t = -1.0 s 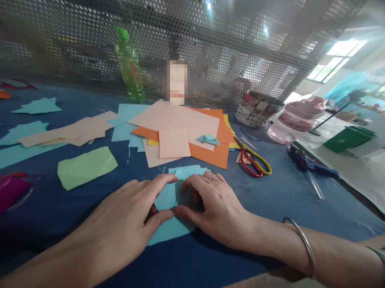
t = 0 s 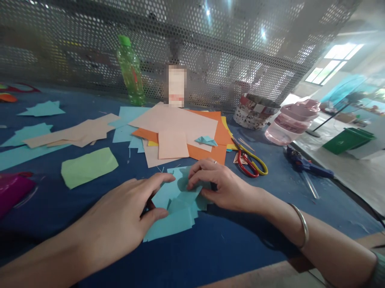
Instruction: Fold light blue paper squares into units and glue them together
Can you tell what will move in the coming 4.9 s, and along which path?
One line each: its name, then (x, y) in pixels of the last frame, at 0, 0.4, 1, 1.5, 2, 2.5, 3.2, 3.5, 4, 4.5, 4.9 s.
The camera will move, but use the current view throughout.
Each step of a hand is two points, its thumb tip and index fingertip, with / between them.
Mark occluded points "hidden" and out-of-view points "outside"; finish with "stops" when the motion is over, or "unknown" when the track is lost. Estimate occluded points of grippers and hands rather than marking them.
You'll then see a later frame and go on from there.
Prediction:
light blue folded paper piece: (182, 192) (183, 192) (176, 201) (180, 202) (181, 200) (181, 199) stops
left hand: (162, 201)/(170, 179) (170, 198)/(177, 191) (153, 197)/(171, 202) (174, 202)/(172, 214) (179, 198)/(173, 201) (175, 197)/(170, 207) (174, 194)/(168, 205) stops
right hand: (204, 188)/(189, 193) (195, 187)/(193, 194) (182, 216)/(186, 206) (192, 196)/(186, 204) (187, 202)/(188, 202) (188, 203)/(187, 201) (190, 201)/(187, 200) (189, 200)/(188, 201) (183, 203)/(188, 199) (181, 205)/(189, 199) (180, 206)/(189, 200)

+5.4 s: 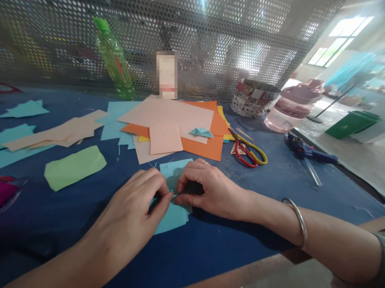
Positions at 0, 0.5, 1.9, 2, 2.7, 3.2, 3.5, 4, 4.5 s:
left hand: (167, 190)/(163, 203) (163, 188)/(165, 189) (142, 220)/(167, 212) (142, 221)/(167, 213) (158, 184)/(171, 180) (155, 187)/(153, 201) (155, 188)/(154, 202) (153, 188)/(154, 203) (159, 187)/(166, 184)
right hand: (174, 202)/(182, 196) (175, 203)/(182, 195) (190, 201)/(179, 212) (192, 201)/(186, 212) (191, 201)/(176, 208) (181, 205)/(177, 208) (179, 209)/(173, 208) (182, 210)/(168, 210) (181, 211)/(164, 210)

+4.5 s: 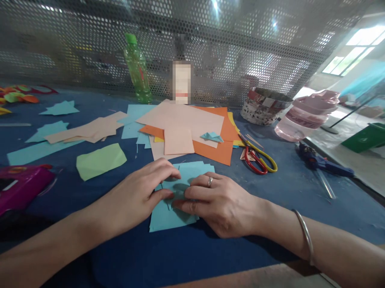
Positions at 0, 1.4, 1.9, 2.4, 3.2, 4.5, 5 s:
light blue folded paper piece: (177, 191) (186, 187) (186, 184) (186, 185) (186, 181) stops
left hand: (172, 184)/(178, 182) (184, 201)/(179, 195) (169, 186)/(181, 194) (155, 190)/(182, 197) (162, 190)/(187, 192) (166, 197)/(182, 207) (164, 196)/(181, 206)
right hand: (192, 209)/(176, 206) (214, 180)/(191, 173) (200, 181)/(193, 187) (189, 192)/(194, 191) (189, 187)/(197, 190) (191, 191)/(196, 177) (199, 189)/(194, 174)

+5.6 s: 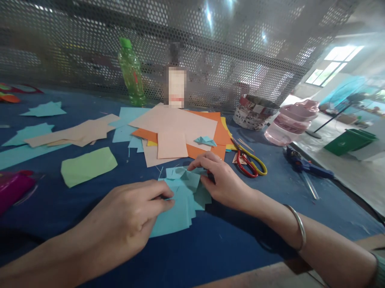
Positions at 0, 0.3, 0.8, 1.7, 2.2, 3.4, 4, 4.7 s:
light blue folded paper piece: (183, 182) (182, 184) (180, 188) (177, 191) (178, 192) (180, 192) (179, 191) (176, 192)
left hand: (155, 199)/(175, 210) (155, 195)/(174, 202) (155, 200)/(175, 210) (171, 198)/(174, 204) (172, 195)/(168, 203) (172, 193)/(165, 201) (173, 192)/(167, 201) (167, 191)/(167, 187)
right hand: (207, 177)/(190, 173) (197, 178)/(190, 183) (196, 186)/(184, 192) (181, 203)/(182, 204) (202, 197)/(186, 212) (207, 196)/(192, 214) (203, 200)/(181, 213) (204, 203)/(183, 216)

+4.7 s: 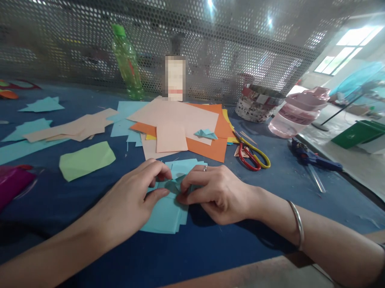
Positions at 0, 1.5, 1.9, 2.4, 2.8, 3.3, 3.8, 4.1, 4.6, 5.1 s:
left hand: (166, 185)/(165, 181) (158, 180)/(166, 180) (165, 187)/(163, 191) (168, 185)/(158, 199) (170, 186)/(157, 200) (168, 185)/(155, 199) (168, 186)/(155, 199) (169, 186)/(155, 198) (166, 186)/(156, 194) (155, 187)/(155, 189)
right hand: (204, 196)/(182, 210) (202, 197)/(182, 209) (191, 181)/(175, 184) (177, 192)/(179, 198) (178, 192)/(180, 197) (178, 193)/(180, 197) (179, 194)/(180, 196) (179, 194)/(179, 193) (187, 199)/(174, 207) (196, 197)/(180, 212)

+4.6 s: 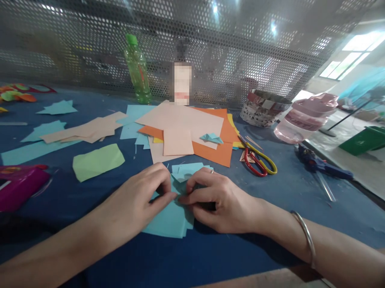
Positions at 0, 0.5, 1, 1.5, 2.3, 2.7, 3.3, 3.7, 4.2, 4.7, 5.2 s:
light blue folded paper piece: (179, 187) (178, 188) (178, 189) (182, 189) (181, 186) (183, 186) (184, 182) stops
left hand: (173, 189)/(163, 196) (162, 189)/(162, 192) (177, 191)/(168, 188) (168, 191)/(167, 189) (164, 183)/(172, 195) (171, 185)/(181, 188) (172, 191)/(185, 192) (168, 194)/(183, 195) (167, 196)/(180, 199) (177, 202)/(180, 203) (184, 206)/(182, 203)
right hand: (194, 203)/(181, 210) (203, 201)/(187, 215) (202, 201)/(188, 216) (204, 201)/(194, 217) (197, 184)/(185, 185) (193, 192)/(192, 197) (193, 187)/(184, 194) (195, 190)/(185, 196) (198, 194)/(187, 201) (197, 192)/(195, 206) (199, 192)/(196, 205)

